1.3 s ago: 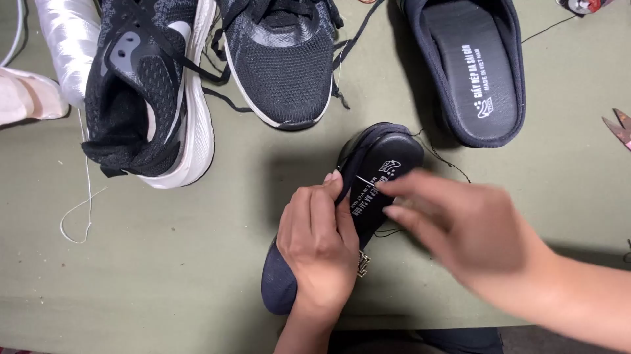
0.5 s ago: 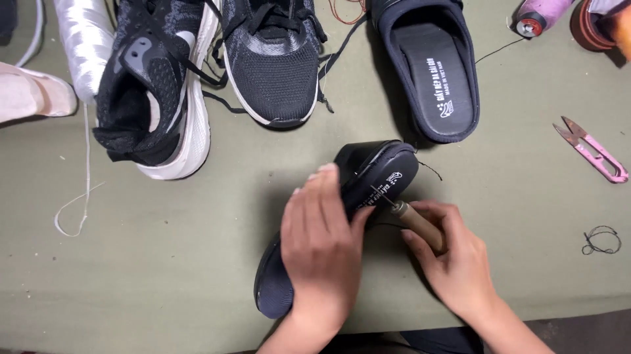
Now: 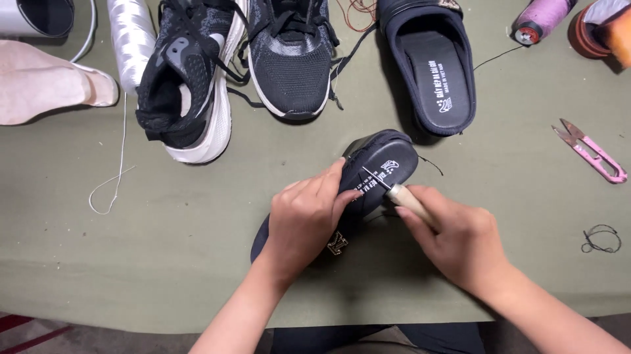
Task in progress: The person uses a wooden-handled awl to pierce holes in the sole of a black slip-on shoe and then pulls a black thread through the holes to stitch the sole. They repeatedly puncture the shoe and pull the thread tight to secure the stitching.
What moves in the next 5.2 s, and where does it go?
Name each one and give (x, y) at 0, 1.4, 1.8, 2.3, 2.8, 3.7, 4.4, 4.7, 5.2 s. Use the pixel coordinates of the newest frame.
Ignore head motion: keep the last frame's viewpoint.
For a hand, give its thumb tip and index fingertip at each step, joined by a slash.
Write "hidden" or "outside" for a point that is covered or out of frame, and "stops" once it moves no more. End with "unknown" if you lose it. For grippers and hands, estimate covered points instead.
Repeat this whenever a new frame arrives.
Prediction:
black slip-on shoe with gold buckle: (340, 205) (355, 179) (352, 179) (357, 183) (365, 195) (363, 197) (363, 186) (351, 189) (345, 188)
wooden-handled awl: (406, 200) (420, 209) (413, 195) (429, 215) (429, 215) hidden (411, 217) stops
black stitching thread: (430, 163) (430, 163) (430, 163) (430, 163) (430, 147) hidden (368, 240) (365, 242) (361, 241)
left hand: (361, 191)/(341, 163) (371, 182)/(351, 153) (366, 181)/(346, 152) (369, 181)/(359, 157) (371, 188)/(374, 165) (399, 183)/(402, 161) (368, 178)/(373, 177) (362, 183)/(367, 183) (355, 178)/(361, 181)
right hand: (408, 207)/(405, 197) (425, 198)/(408, 231) (412, 204)/(424, 195) (452, 188)/(450, 171) (425, 172)/(426, 170) (412, 198)/(405, 192) (421, 220)/(404, 216) (413, 220)/(405, 214) (405, 223)/(413, 210)

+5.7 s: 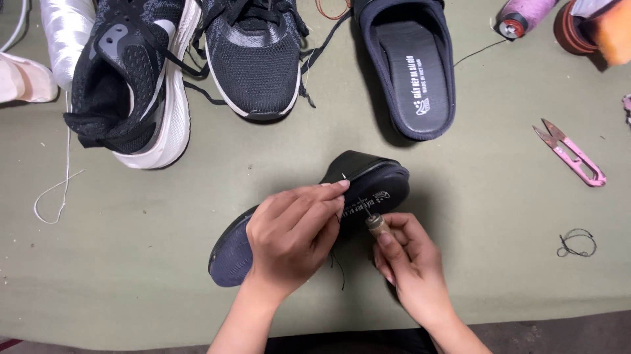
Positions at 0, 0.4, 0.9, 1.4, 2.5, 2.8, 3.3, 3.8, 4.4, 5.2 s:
black slip-on shoe with gold buckle: (315, 211) (303, 219) (304, 228) (309, 224) (318, 241) (318, 244) (315, 245) (315, 249) (308, 218) (309, 218)
wooden-handled awl: (378, 226) (364, 218) (367, 231) (375, 242) (375, 254) (380, 251) (388, 252) (392, 260) (413, 234) (400, 209)
black stitching thread: (339, 267) (334, 260) (339, 277) (388, 232) (400, 251) (393, 243) (381, 241) (387, 236) (323, 166) (315, 149)
left hand: (328, 197)/(337, 209) (335, 186)/(328, 186) (338, 200)/(339, 201) (338, 203)/(351, 202) (360, 222)/(351, 204) (362, 223)/(352, 209) (362, 217)/(349, 204) (352, 209)/(342, 190) (327, 180)/(312, 168) (274, 175)/(291, 166)
right hand: (382, 231)/(376, 230) (371, 225)/(361, 222) (375, 238)/(348, 231) (374, 257)/(378, 236) (384, 259)/(361, 265) (378, 269)/(382, 255) (382, 268)/(396, 249) (392, 273)/(386, 269) (416, 250)/(415, 227) (406, 225)/(407, 205)

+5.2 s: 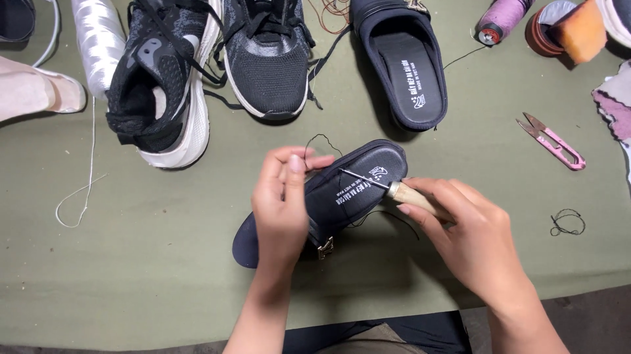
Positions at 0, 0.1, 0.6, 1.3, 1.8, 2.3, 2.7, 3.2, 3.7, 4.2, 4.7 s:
black slip-on shoe with gold buckle: (323, 199) (323, 199) (324, 199) (323, 199) (323, 200) (325, 200) (324, 200) (324, 201) (322, 202) (324, 206) (308, 214)
wooden-handled awl: (402, 193) (399, 192) (406, 201) (389, 192) (388, 190) (398, 199) (408, 209) (415, 205) (592, 167) (501, 187) (501, 187)
black stitching thread: (323, 143) (320, 149) (303, 139) (303, 139) (303, 139) (303, 139) (303, 139) (303, 139) (303, 139) (303, 139) (396, 139)
left hand: (290, 160)/(304, 154) (256, 158)/(253, 137) (349, 203)/(330, 200) (309, 185)/(311, 197) (311, 184)/(311, 196) (318, 188)/(317, 204) (335, 195)/(331, 202) (341, 194)/(331, 185) (293, 181)/(281, 174) (327, 202)/(308, 189) (331, 223)/(324, 198)
right hand: (409, 206)/(408, 188) (407, 205)/(406, 188) (412, 216)/(416, 193) (397, 205)/(397, 186) (395, 203)/(393, 181) (408, 213)/(405, 195) (416, 224)/(413, 211) (420, 215)/(421, 203) (584, 179)/(593, 173) (381, 189)/(391, 164) (354, 207)/(364, 195)

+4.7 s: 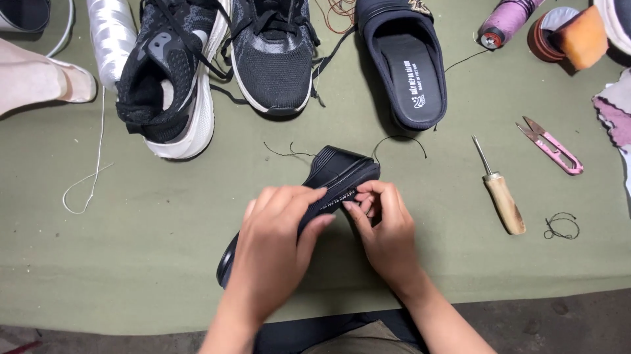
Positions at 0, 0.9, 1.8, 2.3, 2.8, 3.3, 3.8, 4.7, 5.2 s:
black slip-on shoe with gold buckle: (306, 206) (312, 218) (324, 221) (317, 218) (304, 220) (303, 218) (299, 211) (307, 204) (342, 229)
black stitching thread: (394, 138) (399, 149) (322, 155) (325, 147) (263, 173) (263, 173) (279, 168) (306, 127) (320, 142)
left hand: (327, 216)/(321, 191) (340, 178)/(345, 180) (325, 165)/(331, 184) (314, 148)/(323, 157) (303, 219)/(287, 197) (312, 218)/(319, 201) (323, 215)/(319, 195) (293, 141)/(305, 155) (307, 170)/(324, 181)
right hand: (351, 202)/(362, 192) (359, 204)/(370, 192) (358, 226)/(339, 211) (351, 223)/(348, 194) (441, 214)/(445, 187) (347, 187)/(348, 174) (327, 166)/(335, 158) (328, 183)/(353, 136) (348, 193)/(371, 146)

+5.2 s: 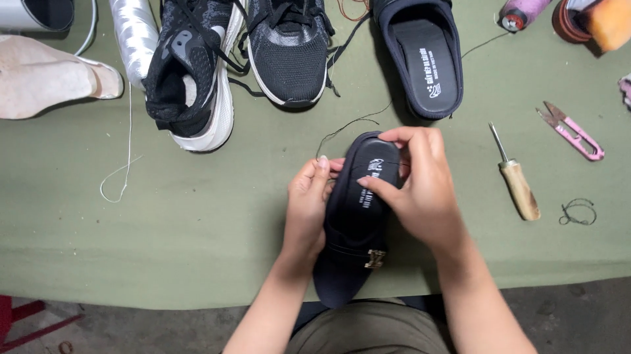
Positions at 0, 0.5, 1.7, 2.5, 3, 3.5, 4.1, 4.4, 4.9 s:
black slip-on shoe with gold buckle: (357, 216) (360, 218) (361, 219) (392, 219) (392, 220) (393, 222) (391, 225) (393, 222) (397, 226)
black stitching thread: (335, 133) (338, 130) (332, 121) (338, 146) (336, 141) (338, 135) (348, 124) (348, 132) (356, 123)
left hand: (322, 160)/(339, 169) (326, 157)/(342, 173) (334, 146)/(348, 167) (356, 151)/(372, 169) (351, 142)/(370, 168) (355, 135)/(370, 160) (373, 128)/(386, 134) (374, 128)/(388, 131) (370, 129)/(383, 137)
right hand: (362, 181)/(384, 136) (376, 187)/(402, 155) (375, 182)/(378, 197) (386, 157)/(403, 149) (382, 156)/(398, 150) (391, 152)/(401, 149) (431, 139)/(423, 142) (434, 133)/(426, 135) (439, 137)/(432, 138)

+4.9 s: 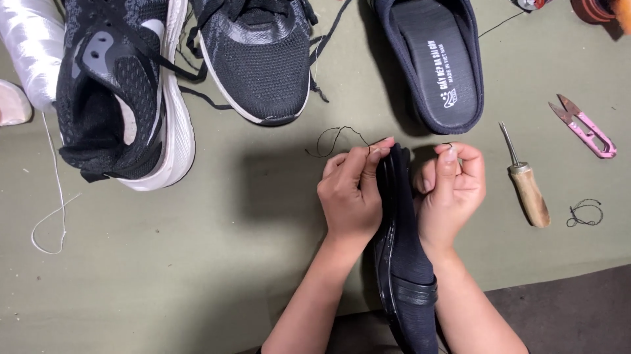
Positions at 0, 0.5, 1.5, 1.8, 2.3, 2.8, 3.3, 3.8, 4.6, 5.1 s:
black slip-on shoe with gold buckle: (404, 248) (397, 248) (387, 244) (384, 208) (390, 212) (400, 254) (412, 248) stops
black stitching thread: (349, 130) (338, 132) (331, 145) (451, 147) (451, 147) (345, 132) (350, 119) (349, 116) (380, 115) (372, 117)
left hand: (374, 149)/(388, 154) (363, 147)/(385, 158) (292, 105)/(318, 111) (305, 102)/(281, 67) (426, 239)/(355, 169) (364, 228)/(341, 198) (423, 236)/(367, 168) (413, 224)/(372, 168) (385, 161)/(380, 172) (367, 168)/(376, 180)
right hand: (452, 149)/(443, 149) (475, 148)/(466, 150) (543, 149)/(538, 158) (507, 160)/(519, 145) (428, 170)/(423, 147) (415, 205)/(415, 209) (436, 183)/(433, 182) (431, 181)/(430, 181) (416, 187)/(417, 177) (415, 189)/(415, 182)

